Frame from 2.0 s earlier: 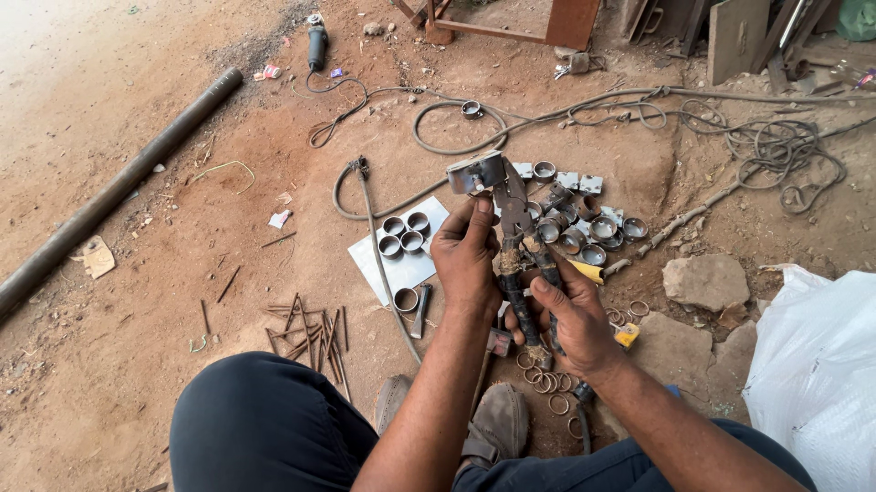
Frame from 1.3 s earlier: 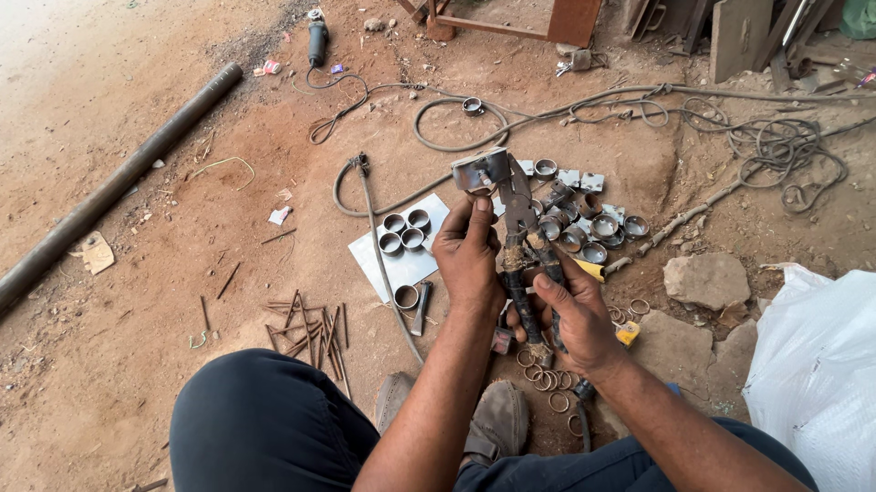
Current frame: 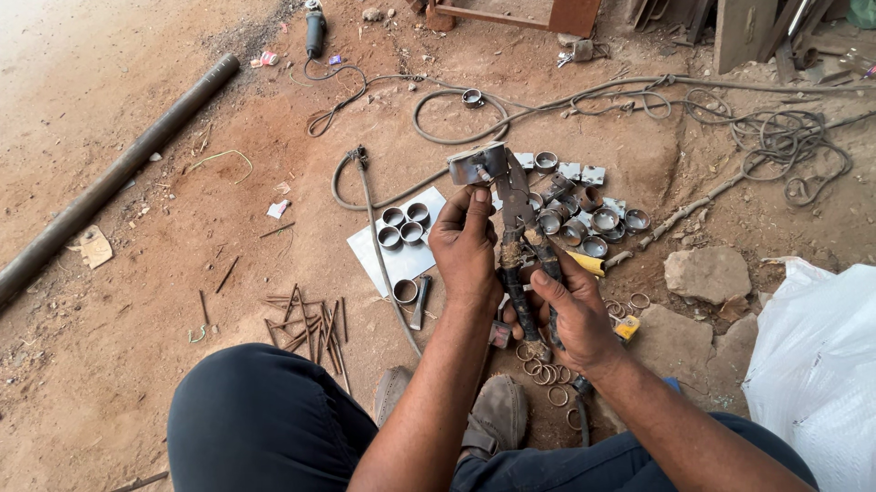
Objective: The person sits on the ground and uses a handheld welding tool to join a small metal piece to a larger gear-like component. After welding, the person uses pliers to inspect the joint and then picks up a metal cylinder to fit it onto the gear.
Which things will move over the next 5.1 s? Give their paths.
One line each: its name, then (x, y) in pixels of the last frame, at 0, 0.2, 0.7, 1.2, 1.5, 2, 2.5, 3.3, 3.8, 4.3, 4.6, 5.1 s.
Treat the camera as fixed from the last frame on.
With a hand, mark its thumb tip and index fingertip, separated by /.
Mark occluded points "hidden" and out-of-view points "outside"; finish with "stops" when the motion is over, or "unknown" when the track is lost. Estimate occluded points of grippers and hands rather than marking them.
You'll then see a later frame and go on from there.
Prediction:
pliers with black wrapped handles: (520, 241) (522, 240) (522, 243) (524, 240) (527, 239) (623, 203) (629, 207) (580, 223) (580, 221) (569, 227) (566, 226) (591, 221)
metal ring with welded plate and pin: (478, 164) (481, 163) (480, 164) (484, 161) (485, 159) (615, 82) (622, 83) (543, 121) (546, 120) (529, 132) (526, 133) (570, 110)
left hand: (480, 193)/(489, 192) (481, 195)/(489, 196) (480, 195)/(486, 191) (481, 195)/(484, 192) (487, 198)/(491, 198) (479, 201)/(483, 204) (482, 200)/(485, 202) (532, 206)/(520, 153) (515, 211)/(537, 211) (532, 210)/(516, 158) (539, 216)/(534, 166) (513, 207)/(525, 210)
right hand: (538, 274)/(520, 247) (540, 273)/(522, 248) (540, 271)/(523, 242) (544, 269)/(525, 248) (548, 268)/(528, 245) (651, 236)/(586, 239) (658, 238)/(591, 244) (611, 253)/(578, 242) (611, 253)/(575, 244) (598, 255)/(560, 243) (595, 254)/(555, 244) (622, 240)/(579, 234)

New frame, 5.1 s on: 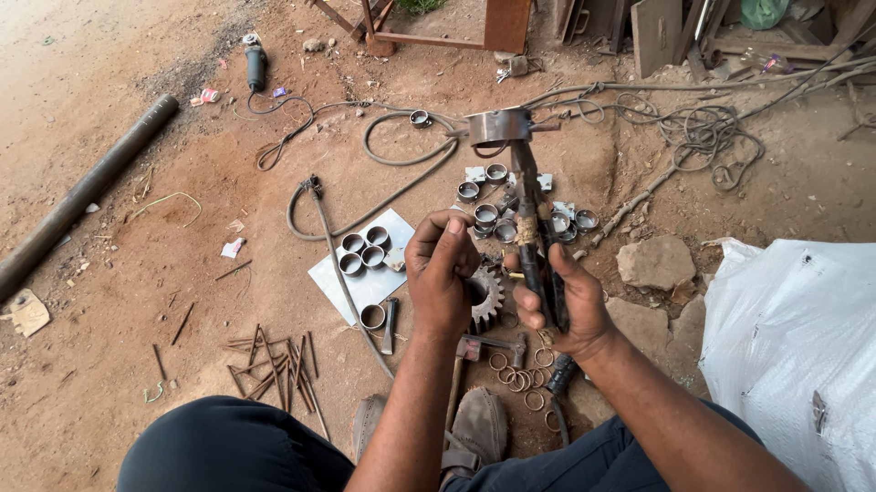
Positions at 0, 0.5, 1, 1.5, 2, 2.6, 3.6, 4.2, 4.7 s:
pliers with black wrapped handles: (532, 230) (530, 227) (540, 224) (523, 233) (525, 233) (517, 232) (540, 233) (548, 225) (569, 206)
metal ring with welded plate and pin: (500, 127) (494, 130) (515, 123) (488, 175) (493, 185) (485, 183) (509, 196) (511, 177) (534, 158)
left hand: (456, 224)/(469, 225) (446, 222)/(460, 225) (434, 223)/(448, 225) (424, 219)/(435, 219) (423, 219)/(434, 219) (417, 221)/(428, 221) (426, 222)/(437, 221) stops
right hand: (562, 245)/(523, 242) (545, 261)/(515, 233) (540, 257)/(516, 225) (522, 252)/(520, 248) (543, 275)/(544, 220) (541, 276)/(537, 218) (555, 243)/(543, 240) (563, 239)/(554, 231) (580, 228)/(571, 217)

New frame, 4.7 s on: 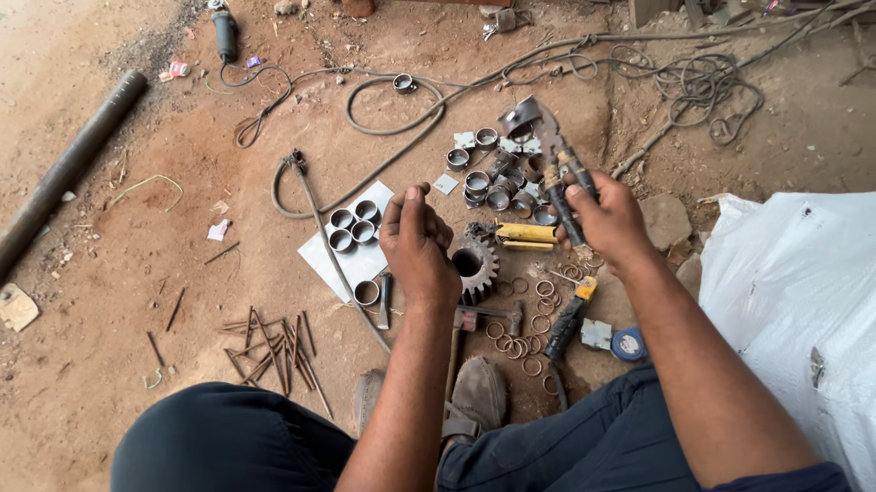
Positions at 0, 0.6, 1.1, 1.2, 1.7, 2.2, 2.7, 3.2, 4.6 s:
pliers with black wrapped handles: (560, 167) (602, 245) (581, 258) (569, 254) (473, 243) (361, 301) (331, 303) (342, 275) (505, 375)
metal ring with welded plate and pin: (520, 118) (584, 215) (561, 231) (545, 224) (427, 220) (325, 292) (296, 289) (275, 270) (275, 270)
left hand: (414, 193)/(425, 192) (406, 189)/(417, 188) (467, 224)/(471, 222) (503, 304)/(517, 278) (482, 431)/(495, 404) (463, 420)/(472, 414) (463, 415)/(466, 411) (450, 424)/(451, 413) (429, 432)/(432, 427)
right hand: (572, 189)/(563, 179) (605, 235)/(607, 242) (583, 251)/(580, 259) (571, 246)/(569, 255) (487, 249)/(484, 251) (374, 309)/(375, 313) (339, 312)/(339, 313) (375, 287)/(372, 291) (513, 373)/(501, 366)

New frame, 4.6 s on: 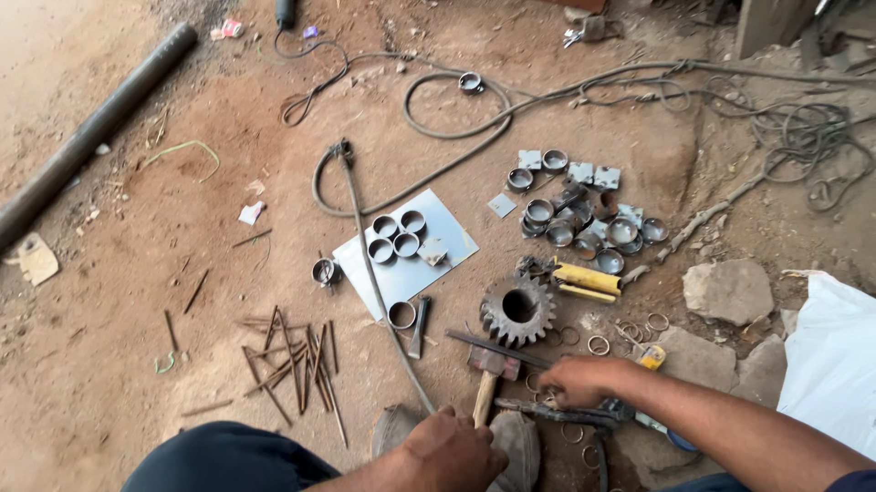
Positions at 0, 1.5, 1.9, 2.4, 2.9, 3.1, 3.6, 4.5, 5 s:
pliers with black wrapped handles: (554, 409) (540, 388) stops
metal ring with welded plate: (471, 83) (471, 83) (471, 83) (471, 83) (476, 69) (482, 75) (491, 79) (510, 275) (510, 301)
left hand: (482, 474)/(482, 464) (405, 306)/(424, 296) (454, 145)/(454, 120) (474, 106)/(480, 85) (474, 96)/(481, 88) (473, 97)/(477, 97) (496, 116)/(493, 102) (508, 299)/(521, 293) (508, 330)/(519, 323)
right hand: (561, 405)/(545, 392) (527, 302)/(521, 274) (481, 311)/(479, 276) (468, 300)/(457, 279) (464, 313)/(464, 306) (465, 311)/(466, 311) (479, 302)/(462, 282) (590, 270)/(584, 237) (600, 309)/(599, 279)

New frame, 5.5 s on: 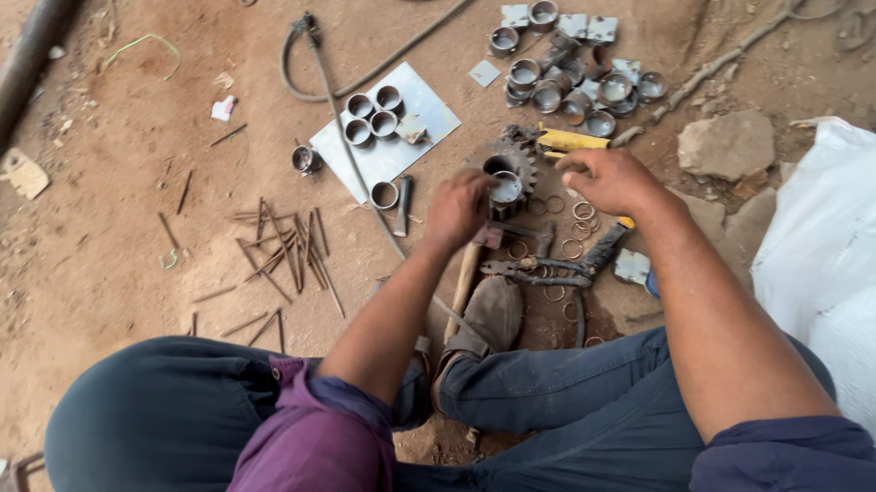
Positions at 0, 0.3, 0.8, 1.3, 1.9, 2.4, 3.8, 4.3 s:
short rusty metal rod: hidden hidden hidden hidden hidden (558, 87) (589, 85) (588, 84)
metal ring with welded plate and pin: (412, 128) (412, 128) (412, 128) (412, 128) (412, 128) (412, 128) (437, 138) (457, 158)
left hand: (486, 195)/(495, 183) (384, 189)/(378, 173) (315, 254)/(315, 249) (314, 245)/(312, 247) (356, 187)/(361, 182) (525, 161)/(530, 157) (422, 142)/(446, 128) (451, 172)/(456, 142)
right hand: (567, 182)/(563, 164) (548, 190)/(545, 172) (523, 193)/(519, 174) (508, 194)/(505, 171) (500, 189)/(500, 164) (548, 108)/(534, 118) (572, 97)/(555, 107) (575, 99)/(557, 108)

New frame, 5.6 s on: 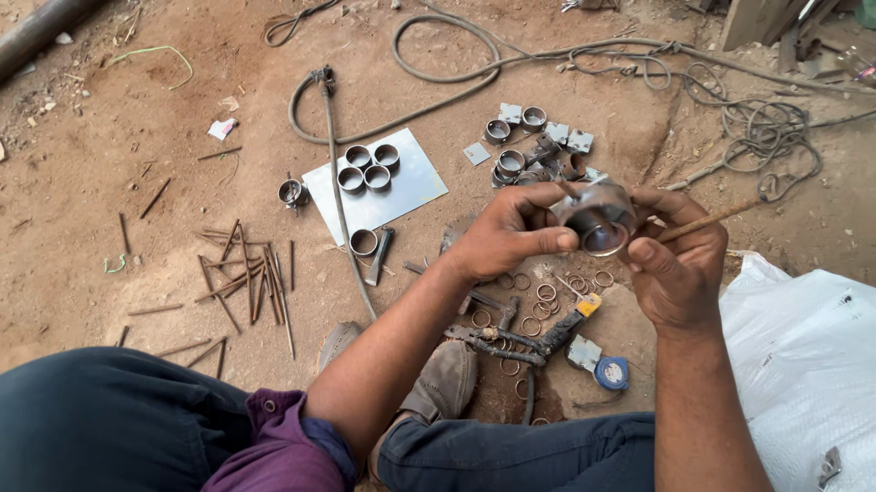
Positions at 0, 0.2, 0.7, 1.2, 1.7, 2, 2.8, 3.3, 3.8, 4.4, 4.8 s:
short rusty metal rod: (705, 221) (707, 219) (658, 241) (653, 232) (614, 236) (612, 234) (682, 219) (687, 217) (684, 216) stops
metal ring with welded plate and pin: (597, 219) (589, 203) (592, 205) (585, 233) (580, 234) (580, 236) (585, 222) (576, 201) (571, 195) (543, 178) (552, 178)
left hand: (574, 241)/(594, 199) (557, 209)/(589, 191) (563, 201)/(588, 198) (566, 214)/(586, 223) (559, 204)/(581, 221) (563, 214)/(580, 224) (569, 225)/(585, 207) (569, 230)/(577, 182) (559, 215)/(565, 175) (508, 176)/(538, 175) (517, 178)/(544, 171)
right hand: (639, 242)/(636, 201) (640, 242)/(642, 195) (600, 230)/(607, 217) (598, 220)/(606, 208) (586, 222)/(590, 212) (584, 224)/(589, 213) (636, 201)/(632, 193) (641, 198)/(635, 190) (641, 200)/(634, 192) stops

